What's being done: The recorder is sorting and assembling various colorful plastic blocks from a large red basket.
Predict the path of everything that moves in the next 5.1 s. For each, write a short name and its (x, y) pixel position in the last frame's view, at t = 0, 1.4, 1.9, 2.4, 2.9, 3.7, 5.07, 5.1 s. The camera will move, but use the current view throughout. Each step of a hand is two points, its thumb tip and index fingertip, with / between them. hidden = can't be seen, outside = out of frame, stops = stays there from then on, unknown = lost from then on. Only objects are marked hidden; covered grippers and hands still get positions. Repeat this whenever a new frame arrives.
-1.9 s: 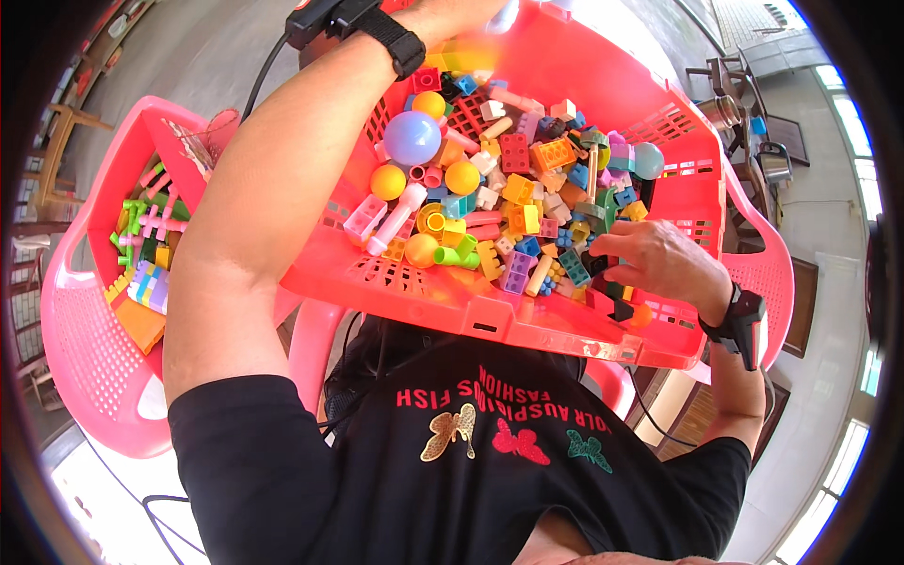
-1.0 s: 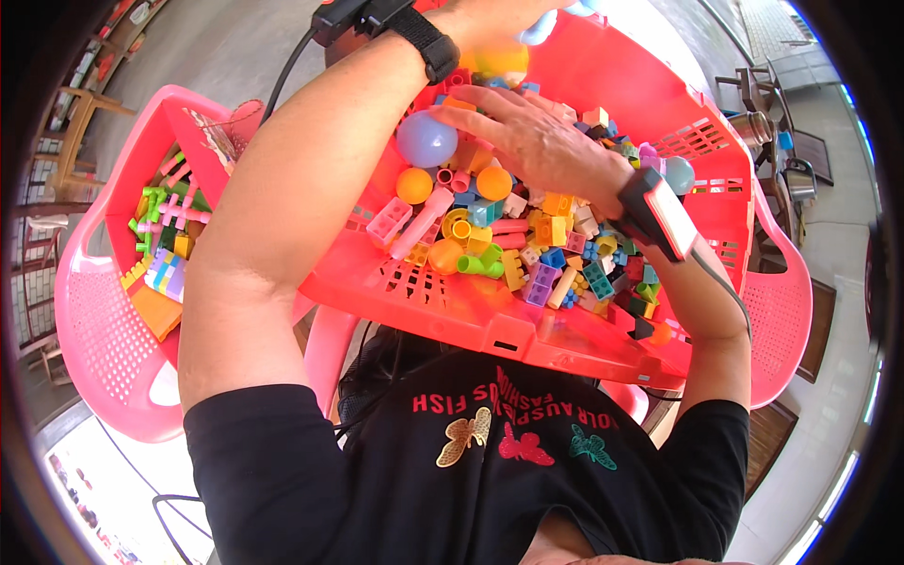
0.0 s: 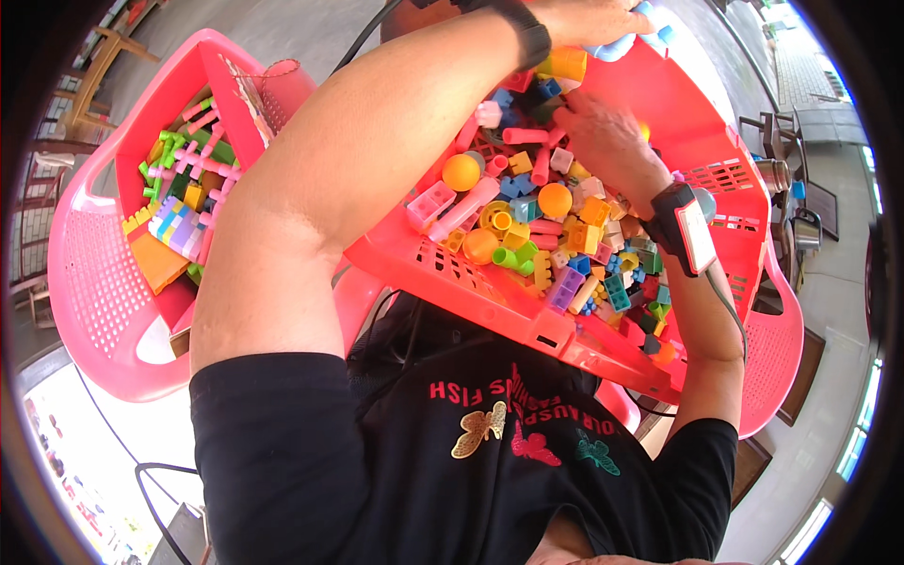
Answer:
light blue curved pipe assembly: (617, 45) (582, 83) (560, 103) (548, 104) hidden hidden (588, 134) (589, 135)
pink dumbbell-shaped piece: hidden (724, 158) (717, 163) (716, 167) (657, 216) hidden (666, 232) (666, 232)
left hand: (648, 21)/(626, 22) (602, 74)/(586, 65) (571, 88)/(556, 74) (541, 105)/(529, 88) (530, 128)/(543, 115) (525, 153)/(507, 132) (579, 142)/(575, 127) (603, 134)/(596, 119)
right hand: (562, 141)/(552, 124) (722, 174)/(715, 140) (707, 174)/(692, 132) (705, 178)/(689, 150) (653, 211)/(650, 196) (642, 217)/(639, 195) (690, 153)/(691, 125) (692, 157)/(694, 123)

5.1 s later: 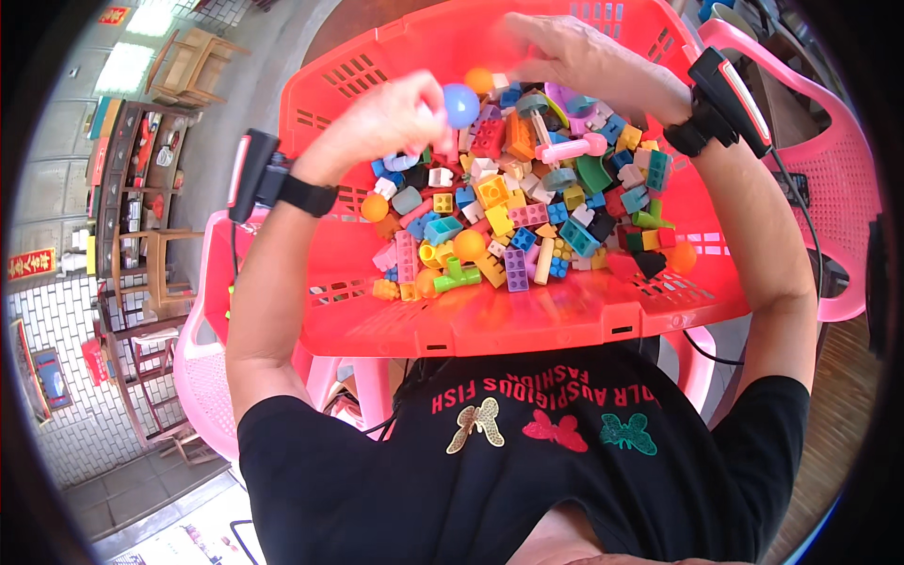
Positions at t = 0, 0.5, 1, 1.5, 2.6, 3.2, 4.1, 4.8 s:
pink tube: hidden (492, 61) (497, 42) hidden (522, 57) (518, 45) (517, 60) (499, 90)
pink tube: hidden hidden hidden (492, 107) hidden (463, 44) (477, 55) (453, 90)
left hand: (445, 125)/(437, 117) (471, 50)/(487, 59) (499, 50)/(507, 57) (487, 84)/(479, 76) (488, 128)/(509, 112) (469, 40)/(465, 36) (479, 46)/(479, 41) (443, 2)/(510, 28)
right hand: (525, 64)/(504, 35) (495, 69)/(500, 57) (503, 49)/(504, 42) (528, 19)/(526, 22) (529, 61)/(511, 44) (526, 53)/(522, 42) (513, 67)/(512, 64) (488, 102)/(492, 81)

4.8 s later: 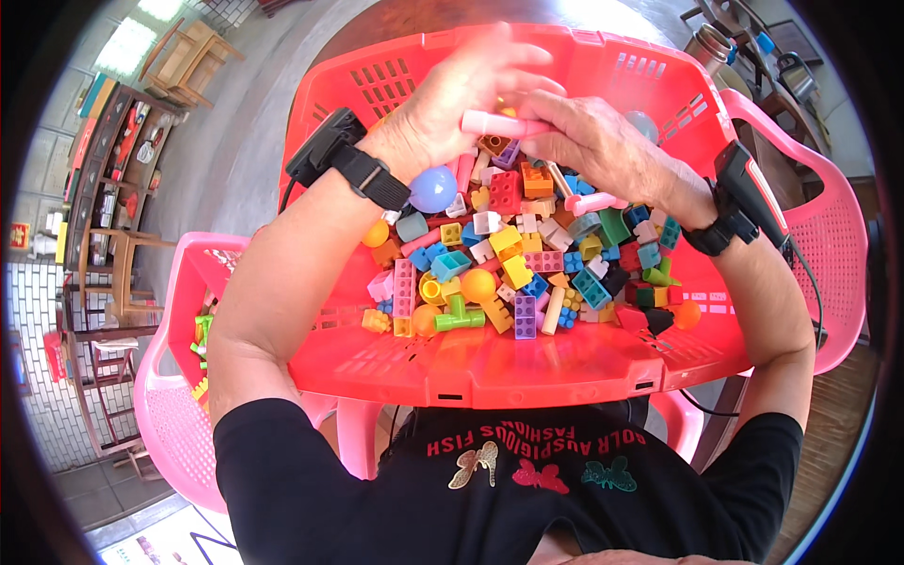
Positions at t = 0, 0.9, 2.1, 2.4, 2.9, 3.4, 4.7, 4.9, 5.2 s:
pink tube: (538, 130) (536, 155) hidden hidden hidden hidden hidden hidden hidden
pink tube: (490, 123) (506, 154) (542, 87) (544, 84) (540, 88) (538, 107) (520, 167) (520, 145) (535, 98)
pink tube: (465, 171) hidden (480, 110) (470, 87) (492, 59) (497, 78) (545, 82) (520, 74) (484, 65)
left hand: (496, 23)/(550, 65) (533, 46)/(583, 96) (481, 135)/(472, 109) (485, 56)/(488, 78) (507, 53)/(496, 71) (535, 78)/(527, 99) (522, 59)/(549, 101) (487, 41)/(516, 68) (467, 21)/(507, 51)
right hand: (527, 142)/(529, 119) (518, 173)/(506, 146) (553, 104)/(554, 78) (552, 104)/(556, 81) (549, 107)/(555, 94) (536, 119)/(542, 107) (525, 178)/(518, 155) (529, 155)/(520, 128) (540, 115)/(548, 102)

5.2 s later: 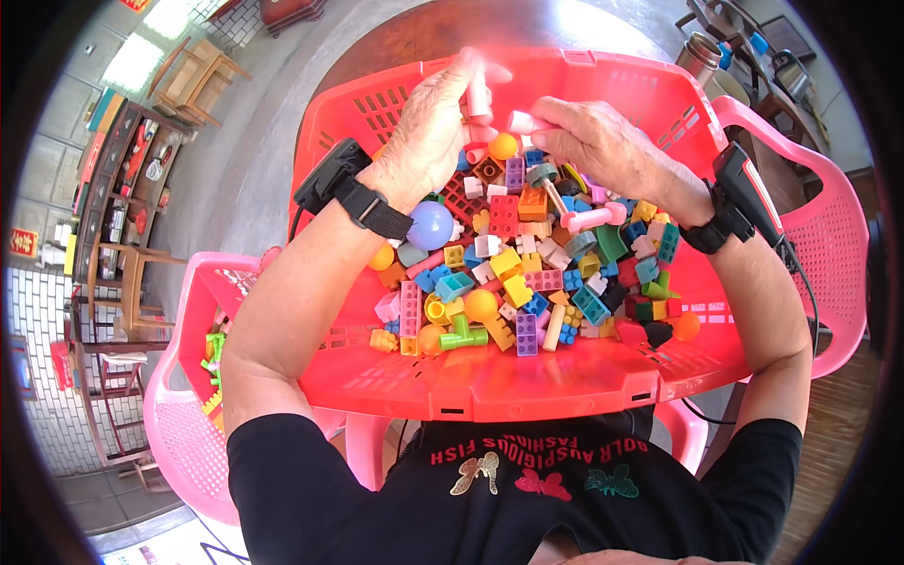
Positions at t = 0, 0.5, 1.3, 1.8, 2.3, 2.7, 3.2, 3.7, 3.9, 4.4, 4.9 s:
pink tube: (530, 123) (533, 118) (540, 121) (538, 117) (548, 120) (549, 133) (547, 125) (545, 117) (545, 114) (524, 132) (522, 130)
pink tube: (479, 93) (486, 79) (514, 116) (516, 117) (517, 117) (515, 132) (511, 124) (507, 116) (516, 110) (495, 130) (493, 126)
pink tube: (425, 263) (425, 263) (425, 263) (425, 263) (425, 263) (443, 234) (468, 195) (494, 155) (475, 127) (456, 130) (455, 128)
left hand: (462, 49)/(502, 77) (481, 67)/(490, 69) (521, 102)/(527, 113) (531, 96)/(538, 99) (460, 253)/(448, 256) (413, 250)/(413, 243) (420, 244)/(425, 236) (481, 165)/(481, 159) (476, 136)/(475, 130) (472, 131)/(473, 125) (471, 127)/(471, 127)
right hand: (534, 139)/(542, 125) (536, 130)/(543, 119) (542, 131)/(554, 129) (553, 137)/(549, 128) (555, 129)/(559, 119) (552, 134)/(552, 129) (540, 146)/(559, 142) (544, 140)/(542, 122) (543, 126)/(556, 108) (539, 142)/(547, 125) (538, 142)/(543, 127)

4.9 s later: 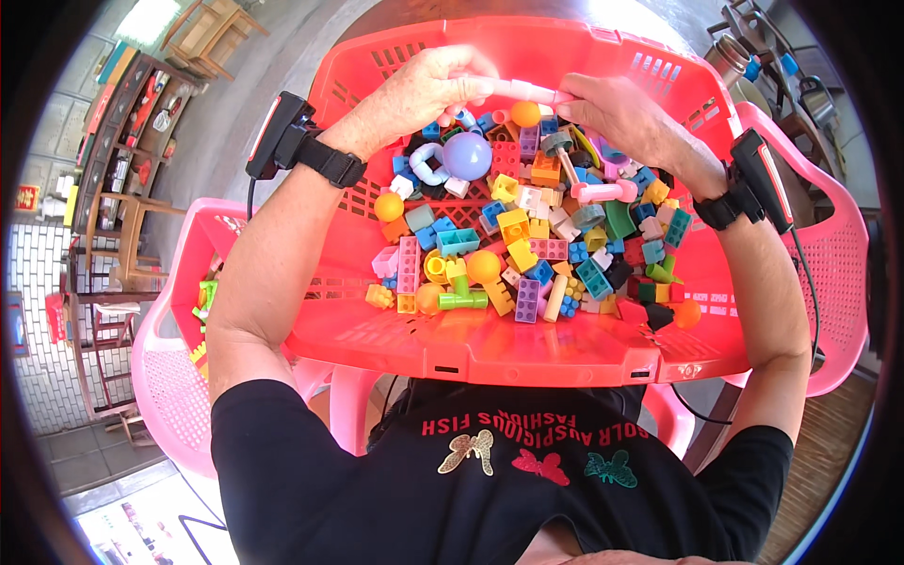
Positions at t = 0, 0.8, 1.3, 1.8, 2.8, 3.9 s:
pink tube: (545, 96) (544, 94) (550, 96) (576, 82) (577, 106) hidden
pink tube: (516, 89) (522, 89) (528, 91) (552, 78) (555, 104) hidden
pink tube: (477, 85) hidden hidden (525, 75) (521, 108) hidden
left hand: (493, 86)/(493, 87) (520, 88)/(514, 85) (529, 79)/(518, 84) (525, 116)/(522, 56) (493, 189)/(511, 144) (515, 278)/(538, 270)
right hand: (560, 110)/(566, 97) (556, 110)/(568, 97) (567, 110)/(581, 107) (587, 98)/(596, 85) (592, 115)/(596, 105) (583, 117)/(595, 108)

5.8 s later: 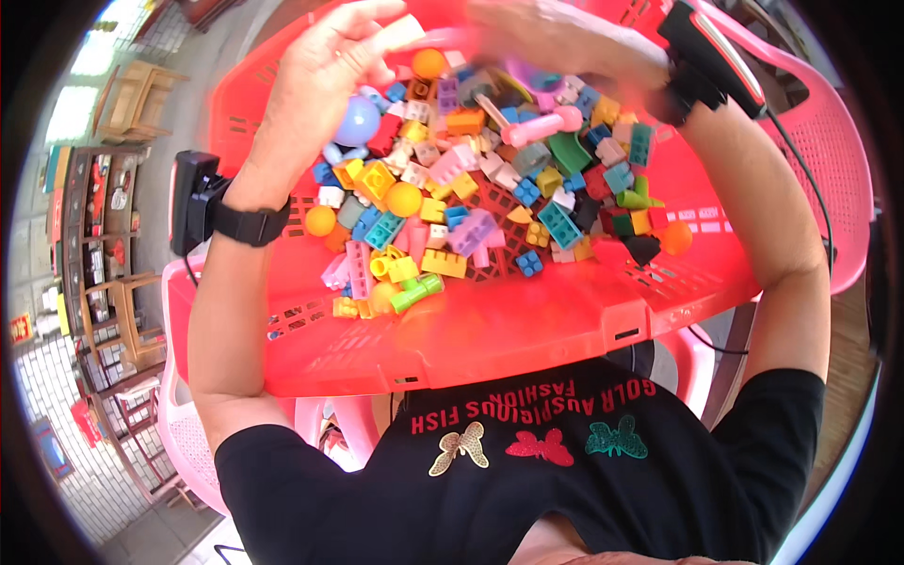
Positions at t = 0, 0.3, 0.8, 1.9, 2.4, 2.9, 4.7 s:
pink tube: hidden hidden hidden hidden (508, 121) (469, 191) hidden
pink tube: hidden (470, 20) (453, 20) (439, 26) (480, 94) (448, 150) hidden
pink tube: (452, 37) (443, 20) (431, 21) (415, 26) (448, 70) (422, 108) outside
pink tube: (420, 41) (409, 20) (403, 21) (385, 25) (412, 45) (389, 63) outside
pale yellow tube: (393, 37) (364, 25) (360, 30) hidden (316, 9) outside outside
left hand: (403, 55)/(417, 32) (359, 25)/(369, 13) (346, 27)/(365, 18) outside (360, 7)/(379, 10) outside/(408, 3) (375, 51)/(372, 34)
right hand: (487, 45)/(479, 35) (471, 32)/(475, 14) (465, 29)/(484, 21) (447, 36)/(476, 34) (462, 41)/(456, 34) (429, 115)/(421, 73) (470, 18)/(457, 12)

